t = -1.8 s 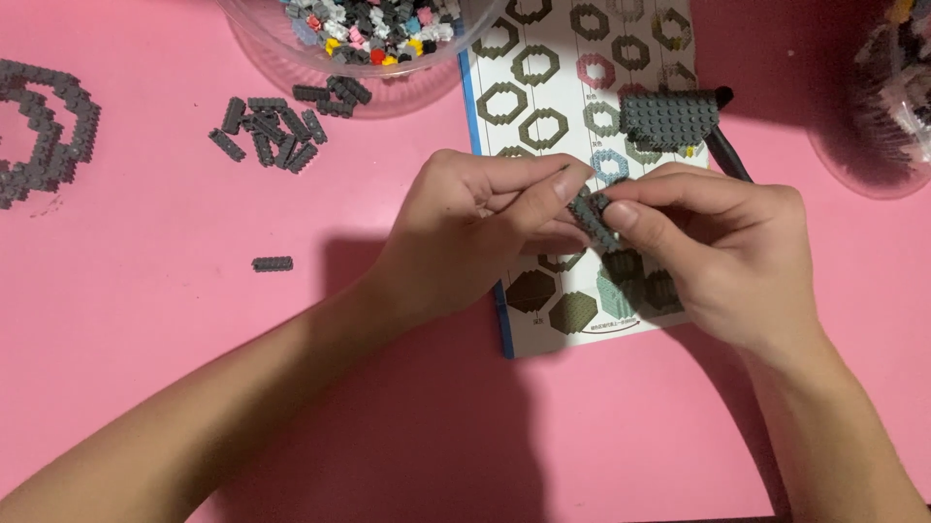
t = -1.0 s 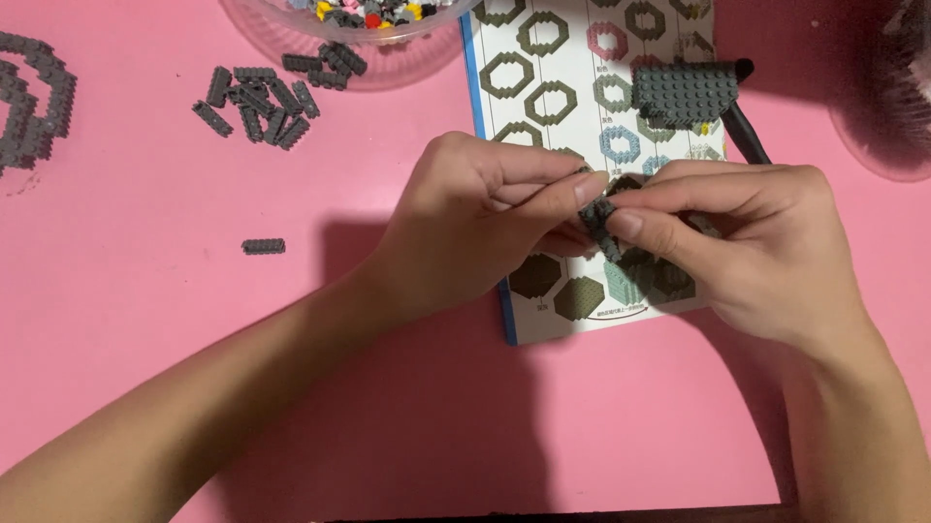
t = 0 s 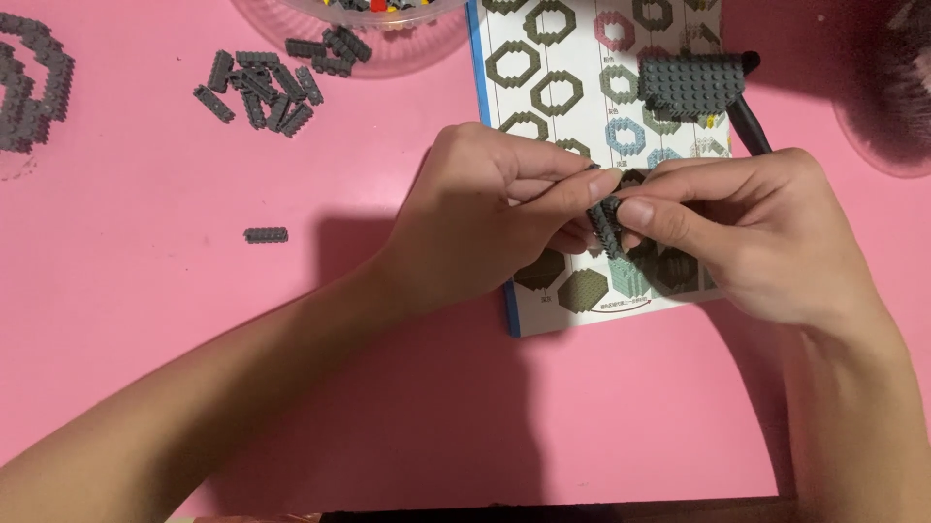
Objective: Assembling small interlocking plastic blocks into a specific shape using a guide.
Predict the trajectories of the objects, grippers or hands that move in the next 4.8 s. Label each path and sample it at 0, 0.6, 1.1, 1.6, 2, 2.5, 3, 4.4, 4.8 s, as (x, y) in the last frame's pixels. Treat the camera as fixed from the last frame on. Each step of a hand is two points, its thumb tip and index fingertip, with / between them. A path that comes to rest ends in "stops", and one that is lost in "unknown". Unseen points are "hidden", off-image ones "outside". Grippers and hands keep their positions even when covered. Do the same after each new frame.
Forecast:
left hand: (610, 180)/(600, 231) (611, 182)/(602, 227) (606, 172)/(569, 236) (602, 180)/(573, 235) (606, 180)/(564, 242) (607, 180)/(560, 245) (605, 174)/(577, 234) (600, 183)/(547, 238) (603, 182)/(548, 239)
right hand: (624, 210)/(620, 228) (622, 217)/(616, 221) (619, 208)/(620, 200) (615, 207)/(617, 199) (626, 210)/(618, 216) (625, 208)/(619, 223) (623, 207)/(621, 213) (616, 206)/(614, 207) (614, 205)/(613, 209)

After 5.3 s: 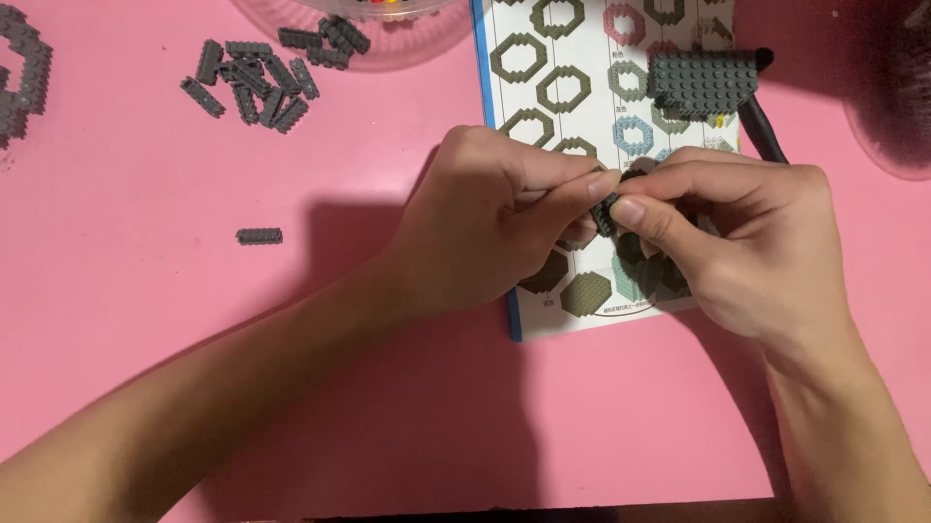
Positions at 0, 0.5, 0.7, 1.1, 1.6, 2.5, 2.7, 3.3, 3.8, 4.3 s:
left hand: (610, 181)/(552, 242) (606, 184)/(550, 246) (607, 185)/(558, 245) (610, 186)/(586, 240) (617, 185)/(570, 247) (616, 185)/(567, 249) (615, 185)/(566, 248) (607, 185)/(532, 242) (613, 198)/(538, 258) (601, 196)/(548, 255)
right hand: (616, 200)/(620, 202) (612, 196)/(615, 206) (614, 202)/(622, 210) (620, 210)/(624, 205) (633, 213)/(633, 208) (634, 207)/(633, 209) (635, 206)/(634, 208) (617, 206)/(622, 222) stops

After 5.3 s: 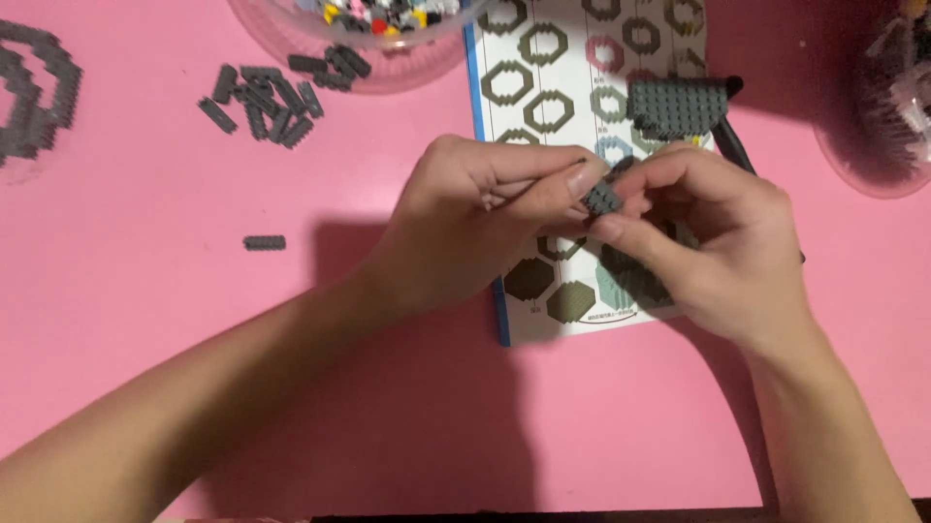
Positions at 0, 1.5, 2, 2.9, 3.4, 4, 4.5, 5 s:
long dark grey block assembly: (599, 195) (572, 213) (569, 216) (570, 216) (572, 234) (594, 307) (619, 389) (545, 171)
small black hammer: (732, 148) hidden (642, 196) (681, 224) (732, 40) (703, 70) stops
small dark grey brick: (265, 243) (265, 243) (265, 243) (265, 243) (265, 243) (238, 247) (620, 153) (627, 207)
left hand: (587, 179)/(563, 225) (590, 265)/(580, 176) (582, 266)/(577, 177) (587, 267)/(571, 180) (588, 307)/(584, 204) outside (612, 444)/(615, 434) (553, 178)/(573, 213)

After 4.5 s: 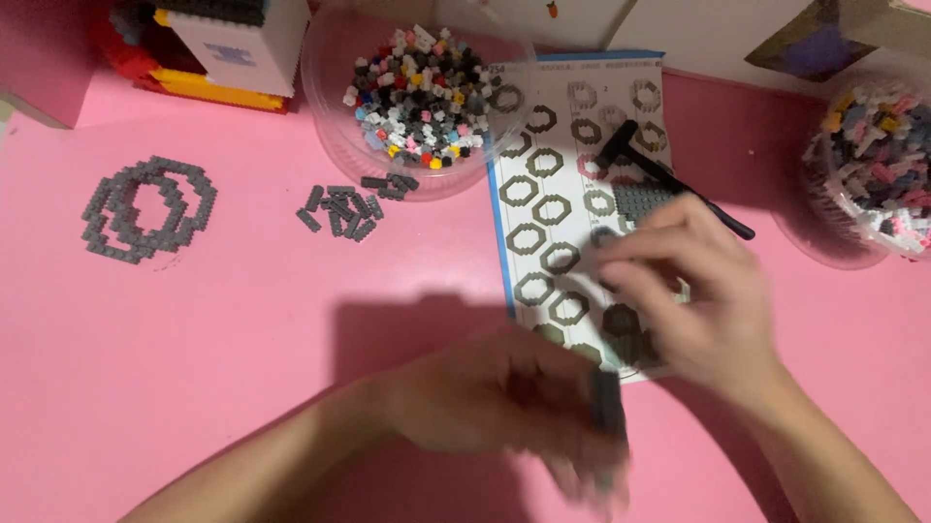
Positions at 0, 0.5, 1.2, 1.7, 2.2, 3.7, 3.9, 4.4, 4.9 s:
long dark grey block assembly: (608, 414) (547, 253) (548, 257) (556, 266) (550, 273) (556, 282) stops
small dark grey brick: (602, 240) (613, 279) (578, 277) (586, 287) (584, 295) (579, 293) (577, 296) stops
left hand: (604, 454)/(610, 453) (552, 258)/(571, 284) (556, 275)/(562, 267) (560, 285)/(562, 287) (567, 292)/(533, 312) (565, 276)/(539, 314) (566, 278)/(543, 315) (565, 280)/(548, 317) (563, 281)/(539, 320)
right hand: (601, 267)/(602, 255) (623, 287)/(629, 275) (584, 288)/(583, 263) (585, 303)/(590, 282) (579, 307)/(586, 291) (587, 298)/(582, 294) stops

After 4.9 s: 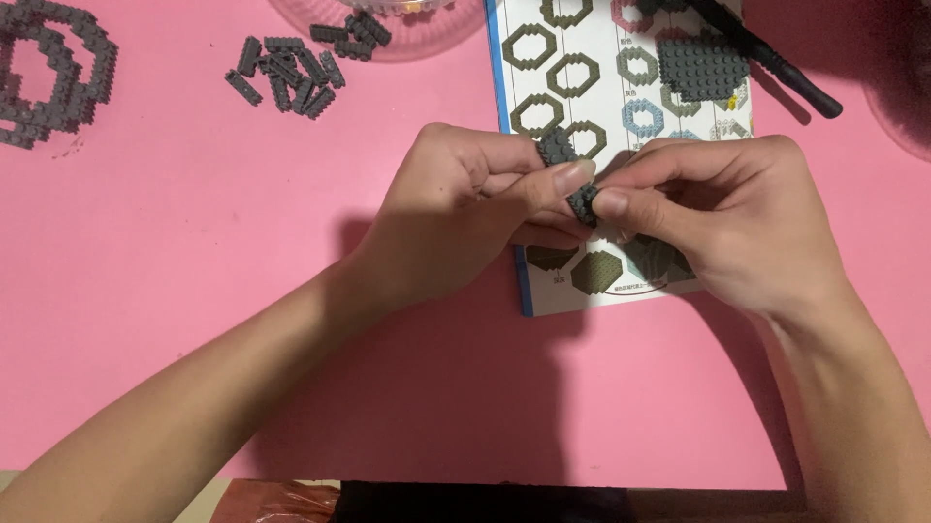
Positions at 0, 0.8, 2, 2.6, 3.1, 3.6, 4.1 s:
long dark grey block assembly: (569, 176) (572, 176) (595, 135) (590, 136) (586, 138) (582, 177) (584, 207)
small black hammer: (739, 36) (739, 36) outside (702, 155) (760, 114) (710, 50) (658, 50)
left hand: (582, 167)/(546, 223) (586, 170)/(530, 231) (581, 229)/(581, 105) (571, 236)/(578, 107) (573, 237)/(577, 107) (536, 209)/(564, 160) (532, 175)/(535, 211)
right hand: (600, 199)/(599, 194) (595, 195)/(598, 194) (911, 34)/(834, 93) (848, 79)/(815, 145) (842, 98)/(808, 145) (817, 55)/(817, 79) (670, 78)/(700, 55)

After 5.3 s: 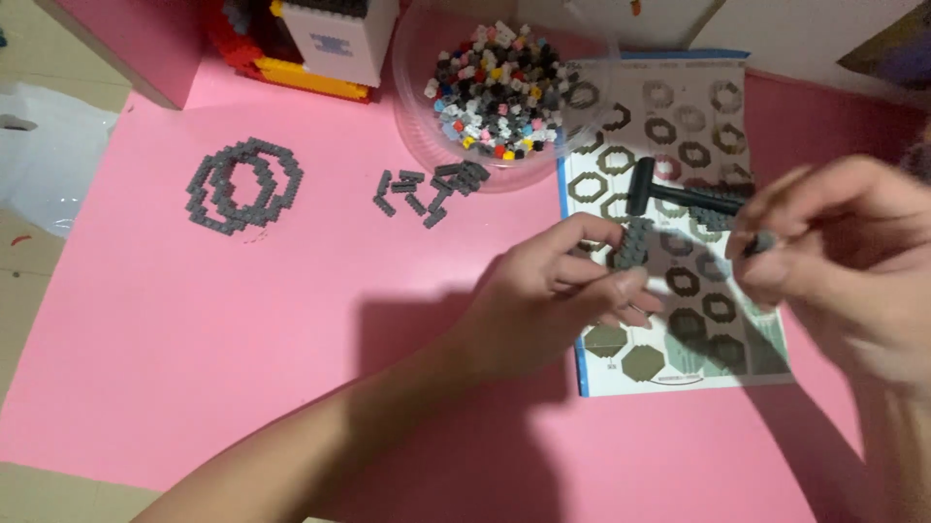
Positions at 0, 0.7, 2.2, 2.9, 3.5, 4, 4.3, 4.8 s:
long dark grey block assembly: (631, 253) (641, 276) (633, 320) stops
small dark grey brick: (758, 244) (652, 282) (655, 301) (655, 293) stops
left hand: (632, 282)/(626, 260) (645, 305)/(631, 292) (636, 291)/(602, 334) (636, 292)/(624, 337) (635, 291)/(606, 337) (634, 292)/(596, 332) stops
right hand: (744, 278)/(759, 220) (643, 303)/(647, 276) (656, 306)/(654, 314) (655, 301)/(656, 310) stops

